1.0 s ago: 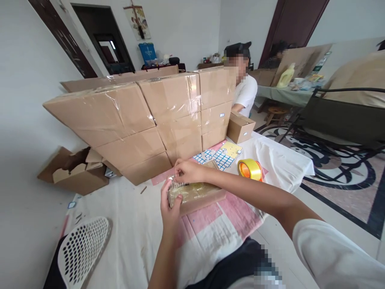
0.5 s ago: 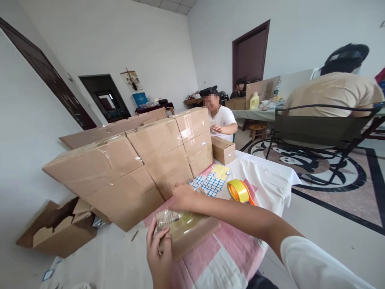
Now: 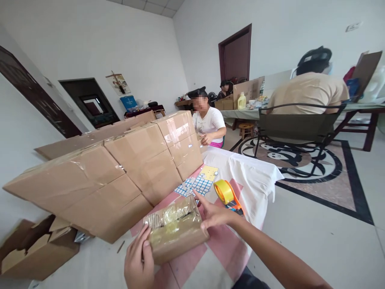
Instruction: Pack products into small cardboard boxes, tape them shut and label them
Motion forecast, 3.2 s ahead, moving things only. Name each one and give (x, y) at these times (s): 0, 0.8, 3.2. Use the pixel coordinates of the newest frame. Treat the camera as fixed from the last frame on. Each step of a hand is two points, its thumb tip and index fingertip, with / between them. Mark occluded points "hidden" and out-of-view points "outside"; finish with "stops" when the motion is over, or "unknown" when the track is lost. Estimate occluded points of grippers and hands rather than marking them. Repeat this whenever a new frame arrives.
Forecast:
small taped cardboard box: (176, 230) (247, 158) (211, 150)
small cardboard box with tape-covered flaps: (37, 252) hidden outside
left hand: (150, 245)/(151, 229) (188, 210)/(186, 212) (34, 270)/(40, 253)
right hand: (202, 235)/(195, 193) (256, 172)/(280, 152) unknown

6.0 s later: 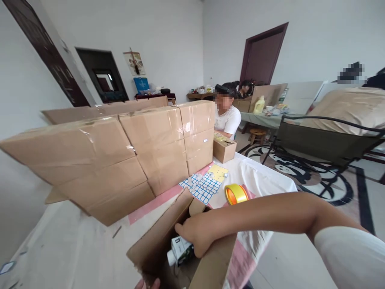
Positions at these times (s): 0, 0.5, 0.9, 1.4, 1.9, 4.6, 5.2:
small cardboard box with tape-covered flaps: hidden (178, 263) (174, 260) (177, 259) (182, 252) (188, 249) (188, 242)
yellow tape roll in orange dispenser: (237, 195) (237, 195) (237, 195) (237, 195) (237, 195) (236, 200) (239, 204)
right hand: (198, 258)/(178, 231) (194, 241)/(178, 239) (194, 237)/(180, 237) (189, 245)/(179, 246) (199, 200)/(193, 188) (235, 196)/(246, 183) (242, 202)/(239, 200)

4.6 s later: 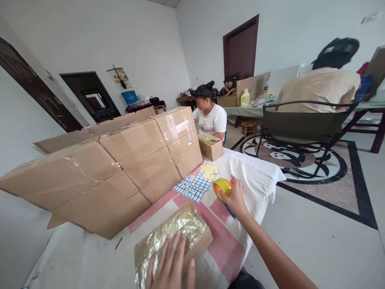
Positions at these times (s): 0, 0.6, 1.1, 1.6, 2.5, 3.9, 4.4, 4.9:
small cardboard box with tape-covered flaps: (173, 245) (173, 239) (172, 241) (173, 245) (175, 265) stops
yellow tape roll in orange dispenser: (224, 193) (227, 197) (225, 199) (227, 202) (254, 271) (276, 221) (232, 217) (237, 232)
left hand: (182, 258)/(180, 233) (184, 245)/(181, 225) (188, 247)/(181, 227) (190, 251)/(180, 229) (248, 281)/(253, 286) outside outside outside
right hand: (221, 190)/(230, 176) (227, 194)/(226, 193) (224, 197)/(221, 197) (227, 201)/(224, 197) (259, 244)/(248, 255) (285, 201)/(262, 204) (225, 207)/(228, 194) outside

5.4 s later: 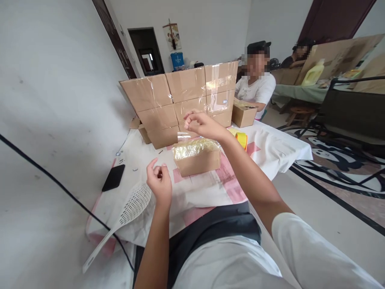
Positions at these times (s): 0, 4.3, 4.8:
small cardboard box with tape-covered flaps: (197, 157) (194, 152) (198, 149)
left hand: (165, 164)/(156, 158) (198, 172)/(198, 158) unknown
right hand: (185, 127)/(187, 129) (219, 150)/(218, 154) (220, 150)/(217, 153)

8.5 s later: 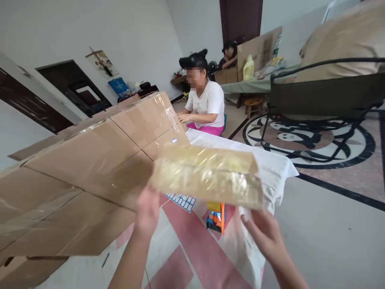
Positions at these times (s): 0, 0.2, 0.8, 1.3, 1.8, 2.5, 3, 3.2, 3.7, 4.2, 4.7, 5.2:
small cardboard box with tape-covered flaps: (208, 177) (238, 160) (214, 142) (207, 138) stops
purple tissue pack: hidden hidden hidden (29, 263) (49, 246) outside (148, 259) (155, 251) outside hidden hidden outside
right hand: (239, 215)/(237, 192) (258, 193)/(262, 174) (219, 163)/(220, 152) (88, 258)/(89, 255) (55, 251)/(52, 245) outside (161, 236)/(155, 232) (176, 230)/(170, 221) (164, 262)/(157, 254) unknown

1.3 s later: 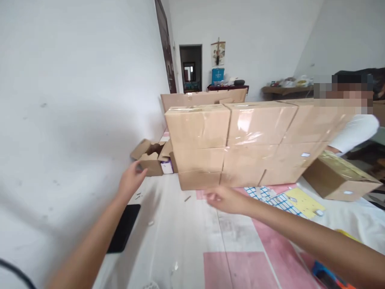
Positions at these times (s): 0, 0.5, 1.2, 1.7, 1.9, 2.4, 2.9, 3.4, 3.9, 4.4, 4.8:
open cardboard box with notched flaps: (152, 157) (146, 157) (133, 180) outside outside outside hidden hidden hidden outside outside
purple tissue pack: (167, 167) (164, 163) (167, 214) (333, 271) (350, 273) outside hidden outside outside outside outside
left hand: (147, 170)/(143, 161) (153, 164)/(151, 151) (126, 185)/(128, 178) (180, 284)/(178, 258) outside/(203, 264) outside/(215, 288) outside/(237, 277) unknown
right hand: (209, 198)/(204, 195) (164, 168)/(162, 162) (183, 203)/(178, 200) (364, 266)/(325, 245) outside/(370, 258) outside unknown

